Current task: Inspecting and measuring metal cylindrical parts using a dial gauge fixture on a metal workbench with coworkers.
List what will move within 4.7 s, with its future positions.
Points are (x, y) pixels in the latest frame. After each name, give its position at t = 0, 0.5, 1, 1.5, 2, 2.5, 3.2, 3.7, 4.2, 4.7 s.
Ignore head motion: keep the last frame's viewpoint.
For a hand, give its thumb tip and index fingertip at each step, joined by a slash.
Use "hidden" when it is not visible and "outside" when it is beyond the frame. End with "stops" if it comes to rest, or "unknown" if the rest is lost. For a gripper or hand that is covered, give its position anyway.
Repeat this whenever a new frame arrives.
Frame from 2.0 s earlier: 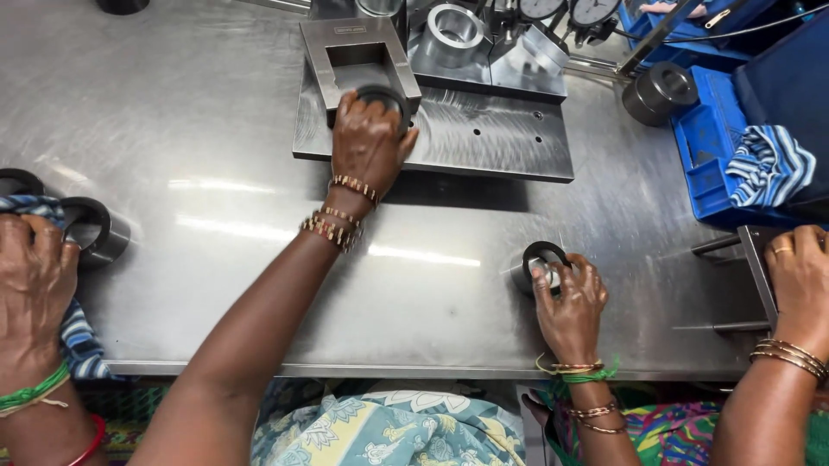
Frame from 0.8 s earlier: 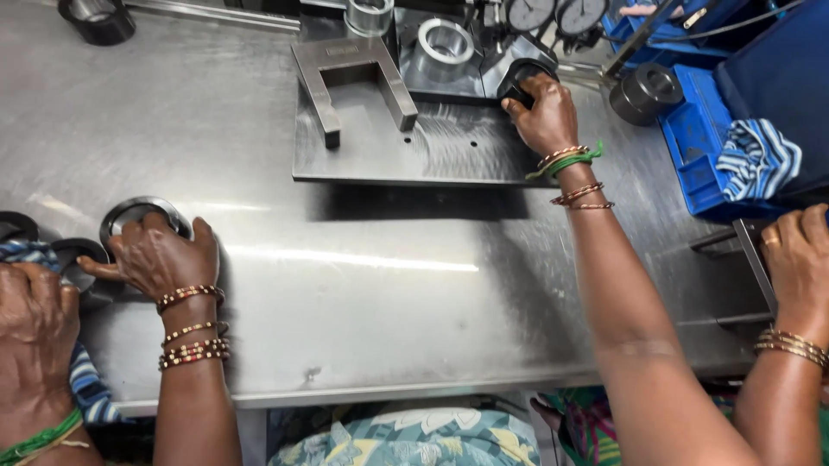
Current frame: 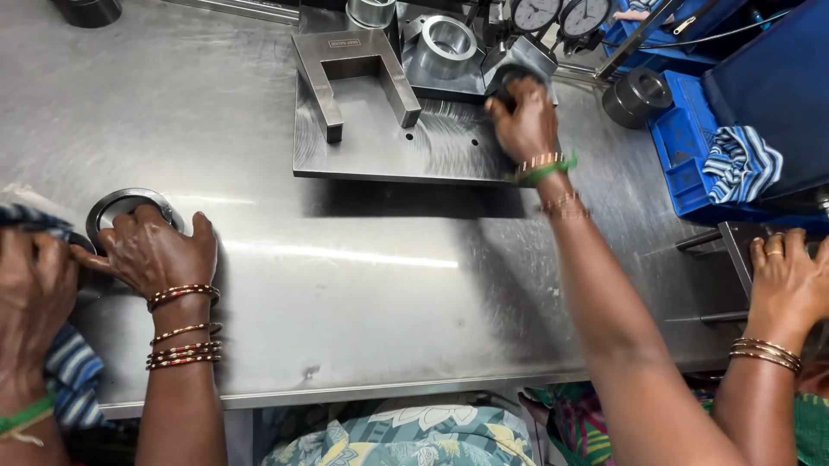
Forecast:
black metal ring: (132, 220) (125, 218) (114, 227) (117, 236) (119, 245) stops
black metal ring: (509, 85) (376, 137) (359, 104) (360, 114) (360, 105) (315, 250) (196, 283) (191, 278) (187, 278) (192, 287)
black metal ring: hidden hidden hidden hidden (580, 286) (565, 283) (528, 105) (509, 69) (508, 67) (446, 140)
left hand: (199, 227)/(162, 228) (175, 214)/(152, 214) (187, 212)/(167, 212) (296, 200)/(277, 196) (406, 138)/(367, 127) (358, 265)/(330, 279) (241, 271)/(215, 296) (239, 262)/(226, 286) (226, 264)/(219, 288) (232, 272)/(227, 299)
right hand: (488, 102)/(512, 86) (362, 174)/(374, 150) (345, 141)/(351, 116) (438, 239)/(450, 197) (540, 297)/(539, 293) (532, 300)/(549, 286) (505, 126)/(524, 106) (485, 82)/(501, 66) (487, 79)/(500, 63) (432, 166)/(454, 136)

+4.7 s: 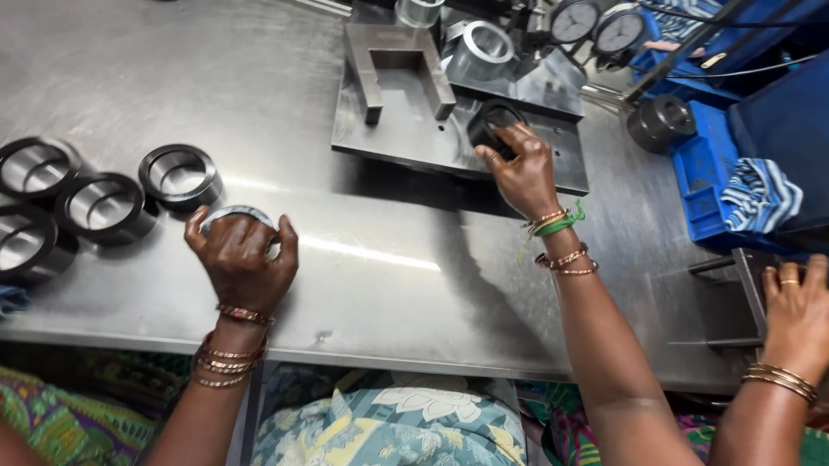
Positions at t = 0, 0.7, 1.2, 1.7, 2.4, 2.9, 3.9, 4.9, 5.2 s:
black metal ring: (240, 229) (252, 228) hidden hidden (205, 246) stops
black metal ring: (494, 126) (417, 87) (413, 95) (397, 159) (377, 239) (253, 185) (260, 203) (269, 198) (271, 197)
black metal ring: hidden hidden hidden hidden (569, 281) (547, 282) (541, 77) (402, 127) (385, 95)
left hand: (282, 217)/(273, 242) (282, 214)/(276, 236) (300, 191)/(286, 207) (446, 138)/(420, 107) (424, 253)/(393, 266) (306, 219)/(278, 219) (303, 212)/(277, 205) (302, 214)/(278, 204) (302, 212)/(281, 210)
right hand: (476, 149)/(500, 124) (398, 119)/(410, 90) (408, 188)/(418, 141) (536, 252)/(537, 245) (542, 318)/(567, 295) (521, 292)/(540, 289) (518, 90)/(540, 74) (385, 164)/(401, 142) (366, 132)/(379, 107)

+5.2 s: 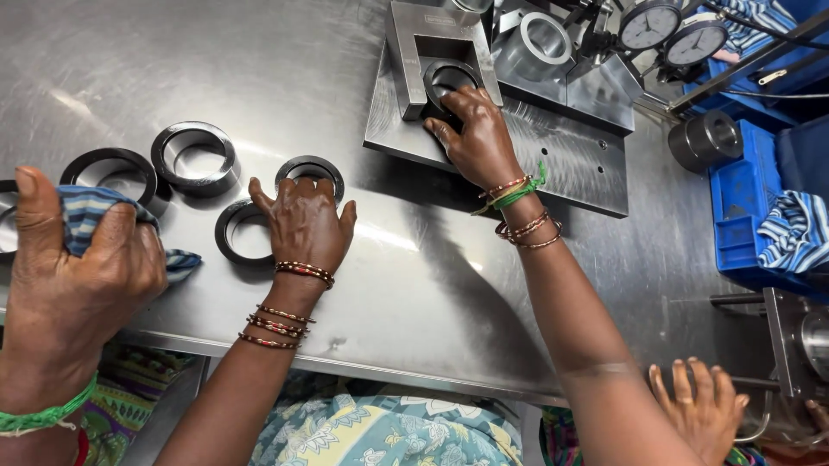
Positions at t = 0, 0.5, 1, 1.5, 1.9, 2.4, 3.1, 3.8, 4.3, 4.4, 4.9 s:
black metal ring: (451, 88) (455, 75) (484, 103) (486, 108) (469, 236) (329, 228) (272, 217) stops
left hand: (349, 206)/(327, 202) (352, 205)/(328, 197) (448, 173)/(424, 158) (508, 139)/(482, 123) (490, 249)/(458, 247) (356, 255)/(323, 236) (468, 311)/(453, 275) (543, 265)/(535, 243) (534, 273)/(523, 263) (538, 278)/(527, 268) (545, 288)/(532, 278)
right hand: (425, 126)/(440, 100) (430, 120)/(446, 79) (595, 231)/(609, 208) (646, 244)/(643, 243) (638, 245)/(636, 245) (633, 248)/(630, 250) (630, 251)/(628, 252) (633, 252)/(630, 253) (630, 248)/(628, 249) stops

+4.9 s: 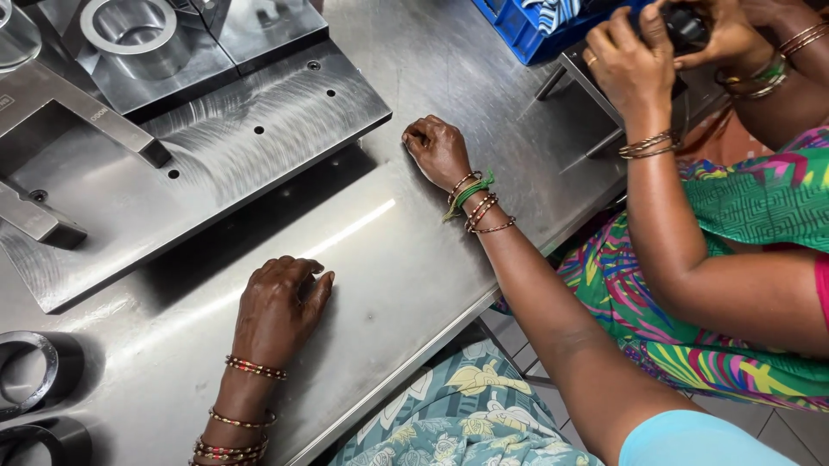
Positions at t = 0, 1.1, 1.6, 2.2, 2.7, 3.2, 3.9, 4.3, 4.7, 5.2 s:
black metal ring: hidden hidden hidden hidden (485, 172) (485, 179) (278, 33) outside (251, 6) (138, 211)
left hand: (330, 278)/(317, 275) (337, 279)/(325, 276) (338, 281)/(327, 276) (324, 279)/(314, 283) (318, 277)/(307, 278) (309, 280)/(298, 280) (281, 271)/(273, 279) (291, 279)/(283, 287) (294, 281)/(286, 288) (308, 287)/(301, 289)
right hand: (406, 138)/(407, 137) (408, 140)/(408, 140) (407, 140)/(407, 140) (402, 143)/(403, 142) (401, 157)/(402, 146) (458, 197)/(476, 179) (265, 74)/(274, 38) (232, 33)/(238, 1) (236, 47)/(247, 8) (163, 265)/(154, 227)

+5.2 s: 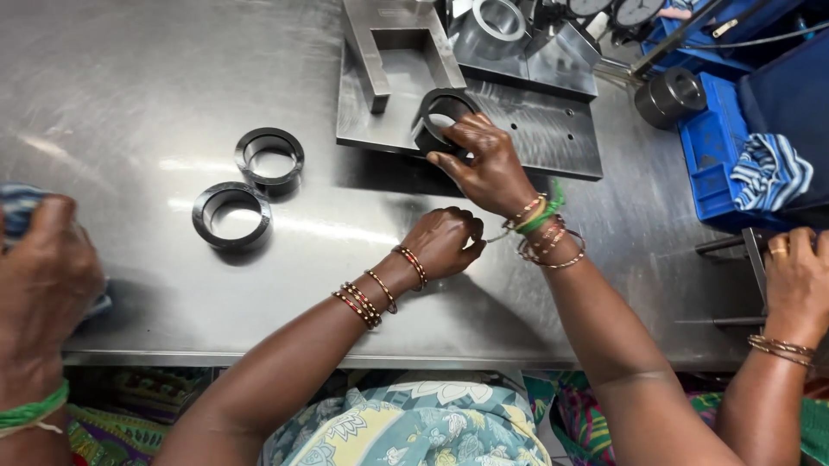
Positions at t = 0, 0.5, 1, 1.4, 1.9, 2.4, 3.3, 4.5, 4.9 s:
black metal ring: (447, 119) (414, 64) (428, 79) (431, 77) (446, 132) (371, 243) (290, 193) hidden hidden
left hand: (480, 242)/(470, 241) (479, 236)/(464, 235) (477, 219)/(463, 216) (478, 120)/(455, 93) (475, 151)/(446, 154) (404, 260)/(375, 264) (389, 220)/(366, 182) (533, 223)/(516, 234) (534, 226)/(516, 235)
right hand: (431, 159)/(442, 134) (395, 100)/(406, 73) (500, 172)/(502, 150) (613, 220)/(612, 219) (613, 227)/(612, 228) (600, 227)/(600, 228) (588, 228)/(586, 228) (606, 242)/(646, 234) (609, 250)/(626, 255)

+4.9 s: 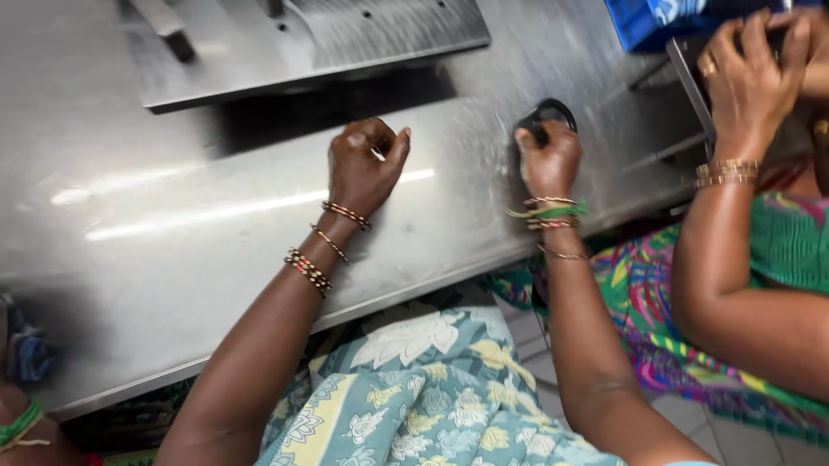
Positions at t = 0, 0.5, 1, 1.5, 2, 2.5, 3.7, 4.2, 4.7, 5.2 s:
black metal ring: (547, 124) outside outside outside (194, 5) outside (276, 156) (322, 104) stops
left hand: (407, 132)/(391, 149) (391, 124)/(375, 143) (405, 142)/(387, 163) (411, 158)/(395, 171) (420, 177)/(405, 184) (412, 173)/(403, 178) (471, 210)/(461, 196) (449, 147)/(431, 152) (454, 132)/(436, 142) (482, 149)/(463, 149)
right hand: (520, 127)/(541, 126) outside outside outside (210, 66)/(218, 31) (164, 24)/outside (294, 196)/(280, 177) (584, 156)/(591, 156) (579, 130)/(583, 133) (578, 141)/(580, 150)

